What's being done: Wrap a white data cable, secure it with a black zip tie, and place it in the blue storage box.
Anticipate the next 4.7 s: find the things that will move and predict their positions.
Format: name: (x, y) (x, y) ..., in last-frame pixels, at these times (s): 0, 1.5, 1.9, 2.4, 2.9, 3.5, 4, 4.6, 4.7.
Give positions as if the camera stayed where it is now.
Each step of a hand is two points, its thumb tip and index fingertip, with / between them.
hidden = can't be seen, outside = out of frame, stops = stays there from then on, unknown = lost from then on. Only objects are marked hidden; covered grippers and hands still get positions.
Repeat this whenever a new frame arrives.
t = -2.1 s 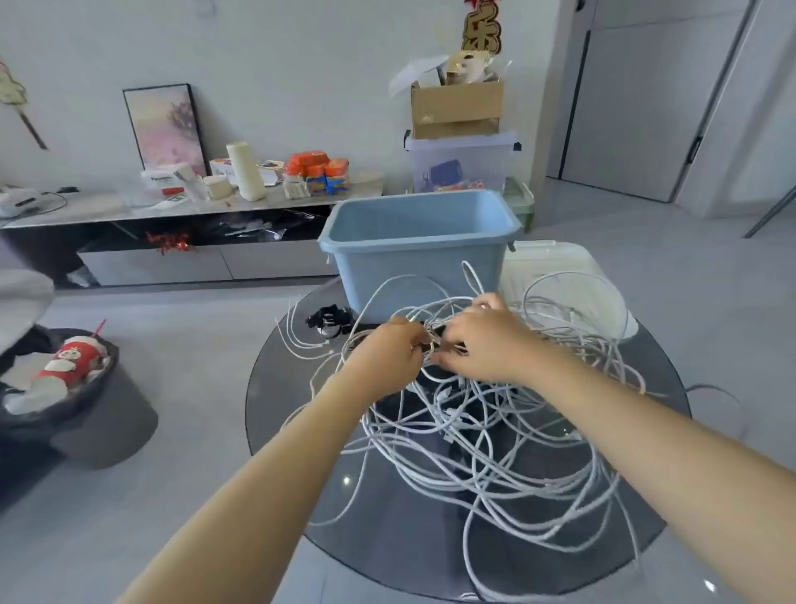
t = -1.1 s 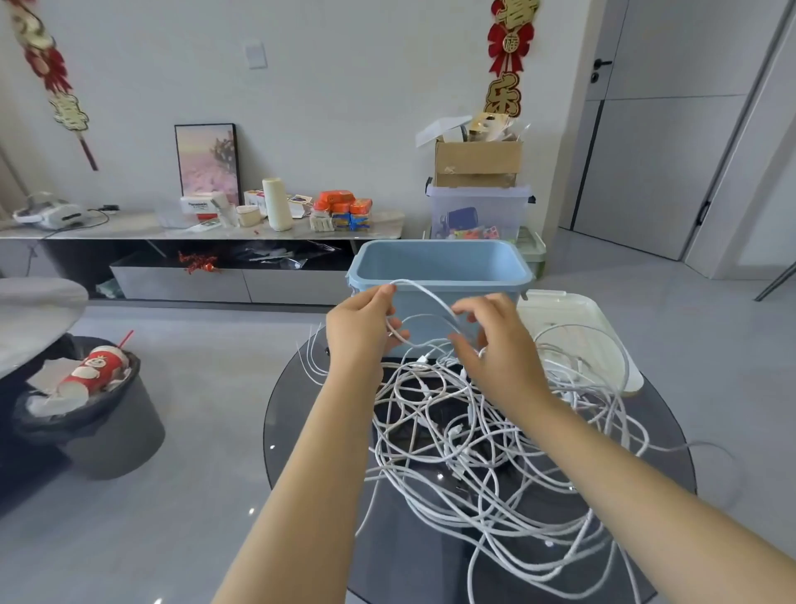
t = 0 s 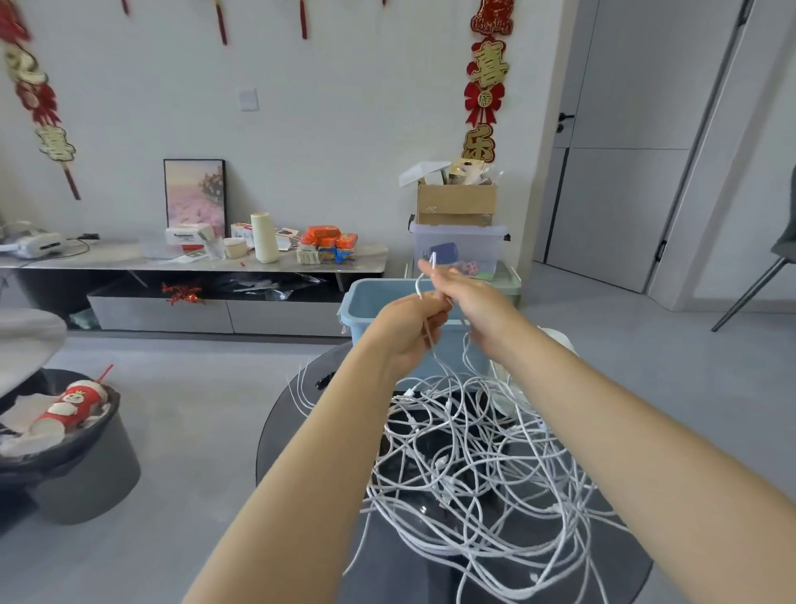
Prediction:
white data cable: (422, 289) (447, 269) (459, 244) (470, 333) (438, 336) (474, 263) (482, 267) (458, 294) (463, 296)
tangled pile of white cables: (473, 467) (491, 467) (491, 460) (491, 459) (488, 462) (492, 461) (492, 453) (489, 464) (488, 463)
left hand: (443, 302)/(447, 301) (499, 332)/(496, 340) (498, 374)/(496, 377) (463, 381)/(462, 390) (456, 358)/(457, 366) (479, 414)/(474, 411) (458, 422)/(488, 403) (469, 347)/(472, 348) (476, 353)/(482, 355)
right hand: (423, 267)/(412, 258) (475, 262)/(468, 267) (493, 239)/(484, 240) (506, 295)/(498, 304) (453, 384)/(457, 396) (512, 285)/(509, 296) (523, 263)/(516, 272) (465, 392)/(467, 395) (468, 393)/(470, 394)

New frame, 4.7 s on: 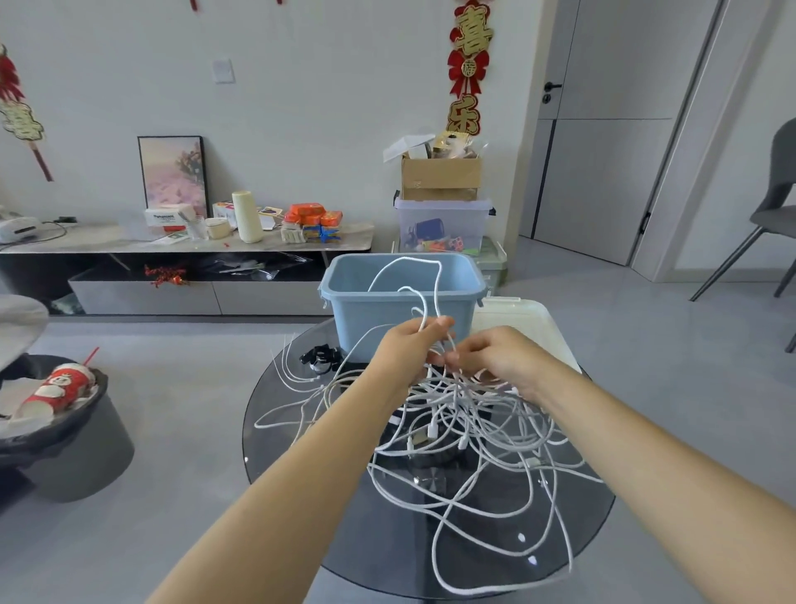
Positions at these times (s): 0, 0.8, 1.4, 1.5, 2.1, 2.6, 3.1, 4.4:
white data cable: (435, 265) (446, 284) (450, 303) (455, 304) (490, 237) (437, 246) (465, 309) (428, 302)
tangled pile of white cables: (460, 421) (468, 411) (464, 417) (465, 416) (464, 415) (460, 411) (462, 417) (443, 421)
left hand: (449, 319)/(455, 321) (445, 323)/(445, 328) (459, 350)/(459, 344) (466, 362)/(464, 355) (457, 365)/(456, 358) (448, 319)/(452, 325) (466, 358)/(464, 348) (390, 336)/(393, 324)
right hand: (442, 357)/(444, 359) (455, 277)/(450, 290) (453, 315)/(453, 313) (459, 299)/(461, 298) (504, 159)/(506, 161) (446, 326)/(443, 334) (465, 296)/(458, 295) (467, 338)/(484, 318)

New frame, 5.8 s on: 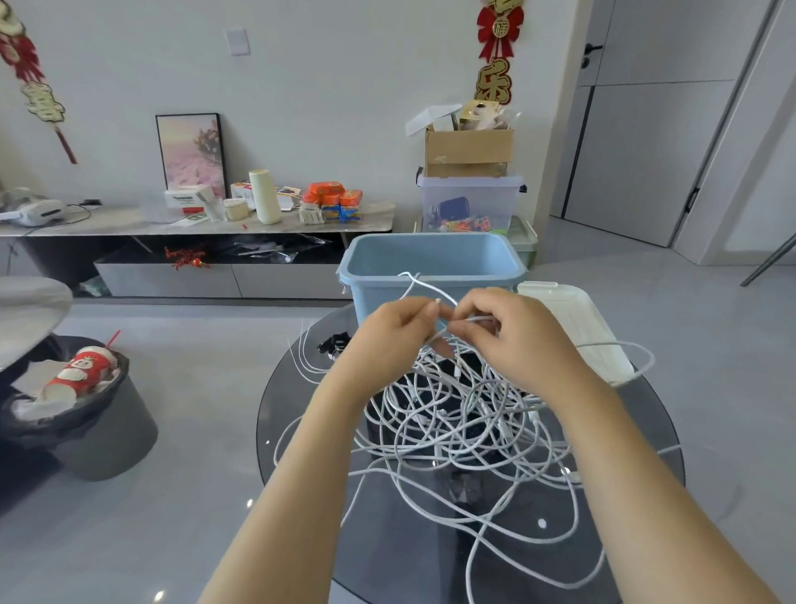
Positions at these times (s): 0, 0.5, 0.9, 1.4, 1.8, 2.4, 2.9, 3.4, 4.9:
white data cable: (435, 291) (402, 323) (435, 322) (420, 315) (404, 304) (452, 295) (406, 314) (425, 318) (440, 336)
left hand: (436, 301)/(459, 317) (369, 277)/(366, 269) (422, 302)/(444, 316) (416, 281)/(450, 272) (386, 268)/(402, 255) (462, 311)/(489, 335) (379, 266)/(389, 276) (421, 282)/(443, 301) (453, 315)/(469, 341)
right hand: (445, 324)/(453, 326) (468, 341)/(457, 358) (448, 328)/(459, 345) (467, 290)/(452, 314) (454, 347)/(470, 387) (455, 319)/(495, 321) (463, 324)/(467, 352) (454, 335)/(467, 355) (488, 304)/(498, 324)

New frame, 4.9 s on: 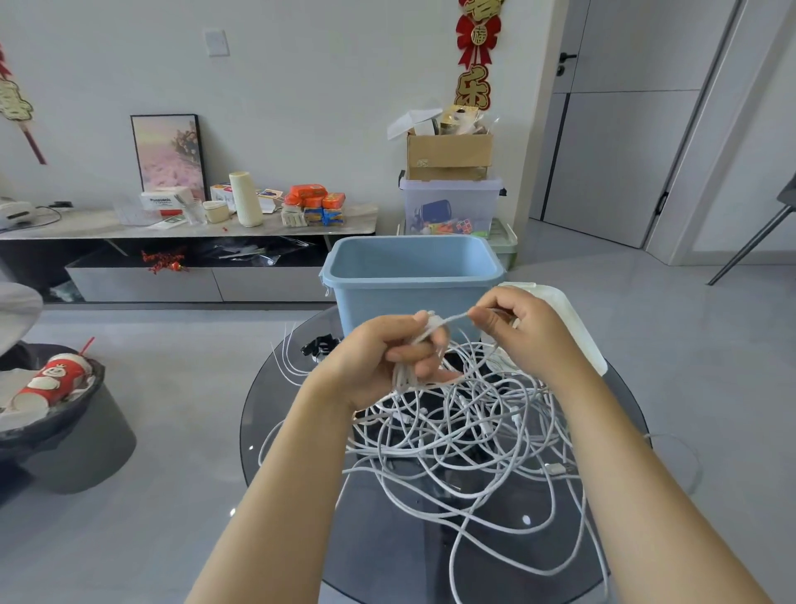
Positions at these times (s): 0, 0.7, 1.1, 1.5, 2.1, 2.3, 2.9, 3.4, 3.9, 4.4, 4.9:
white data cable: (420, 336) (405, 301) (416, 332) (386, 312) (398, 312) (428, 337) (380, 322) (402, 322) (399, 309) (363, 299) (388, 301)
left hand: (432, 315)/(448, 340) (428, 308)/(428, 343) (427, 312)/(438, 341) (358, 264)/(384, 245) (420, 321)/(416, 349) (439, 306)/(445, 354) (356, 287)/(379, 281) (434, 333)/(420, 359) (425, 307)/(442, 338) (330, 248)/(343, 257) (412, 298)/(419, 314)
right hand: (466, 305)/(475, 323) (427, 342)/(446, 361) (466, 316)/(479, 329) (434, 363)/(420, 375) (460, 311)/(456, 338) (447, 303)/(457, 326) (437, 370)/(436, 399) (460, 349)/(468, 374) (461, 306)/(473, 323) (442, 346)/(438, 369) (412, 336)/(428, 355)

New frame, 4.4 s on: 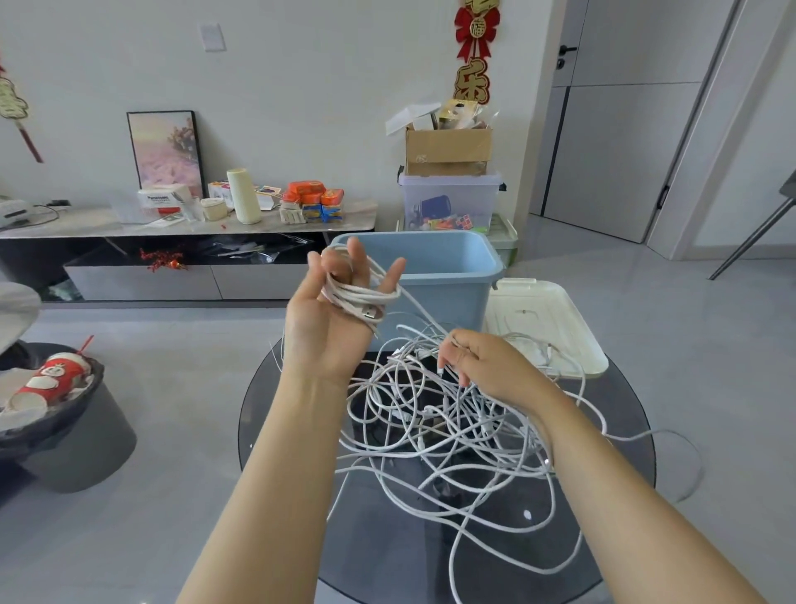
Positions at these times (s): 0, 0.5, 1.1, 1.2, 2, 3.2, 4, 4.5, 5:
white data cable: (361, 296) (385, 298) (428, 345) (423, 363) (368, 361) (297, 357) (403, 397) (423, 408) (404, 387)
black cable tie: hidden hidden hidden hidden hidden (327, 328) (401, 350) (419, 344) (397, 357)
left hand: (326, 245)/(339, 254) (410, 295)/(417, 311) (428, 353)/(442, 355) (438, 346)/(442, 352) (355, 321)/(366, 345) (271, 338)/(277, 357) (383, 342)/(388, 370) (425, 350)/(405, 383) (392, 338)/(392, 373)
right hand: (441, 344)/(437, 366) (410, 333)/(426, 353) (419, 303)/(409, 327) (424, 295)/(437, 331) (373, 296)/(364, 316) (322, 327)/(327, 330) (390, 313)/(391, 310) (413, 317)/(415, 311) (413, 345)/(400, 342)

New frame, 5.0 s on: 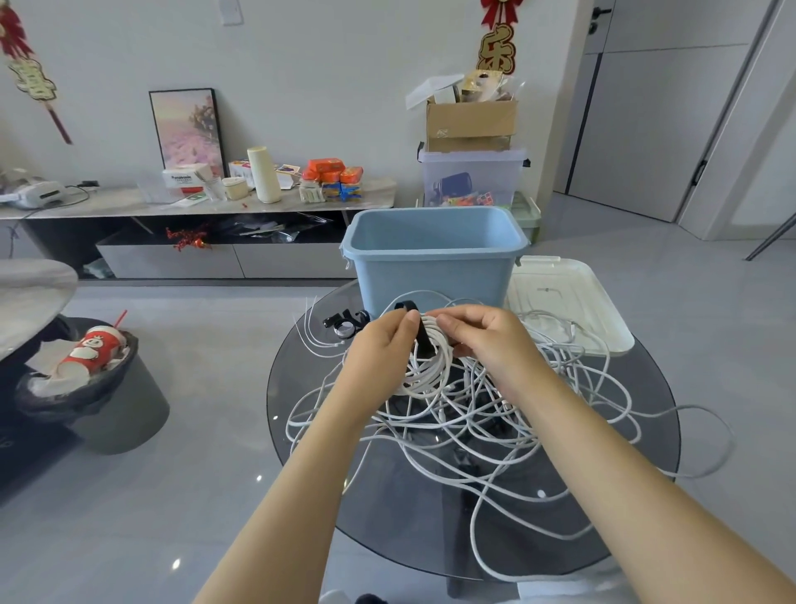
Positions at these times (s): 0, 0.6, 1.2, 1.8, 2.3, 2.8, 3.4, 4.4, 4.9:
black cable tie: (420, 329) (420, 317) (412, 315) (406, 313) (424, 324) (421, 322) (427, 327) (414, 333) (435, 337)
left hand: (416, 310)/(415, 344) (416, 303)/(415, 319) (414, 314)/(408, 324) (414, 319)/(409, 322) (427, 318)/(427, 326) (423, 318)/(412, 317) (423, 324)/(430, 319) (406, 323)/(408, 333) (429, 326)/(434, 333)
right hand: (436, 317)/(424, 313) (426, 333)/(436, 313) (423, 329)/(438, 323) (413, 330)/(429, 319) (423, 334)/(422, 323) (425, 331)/(436, 311) (429, 328)/(441, 314) (418, 343)/(428, 335) (426, 322)/(435, 321)

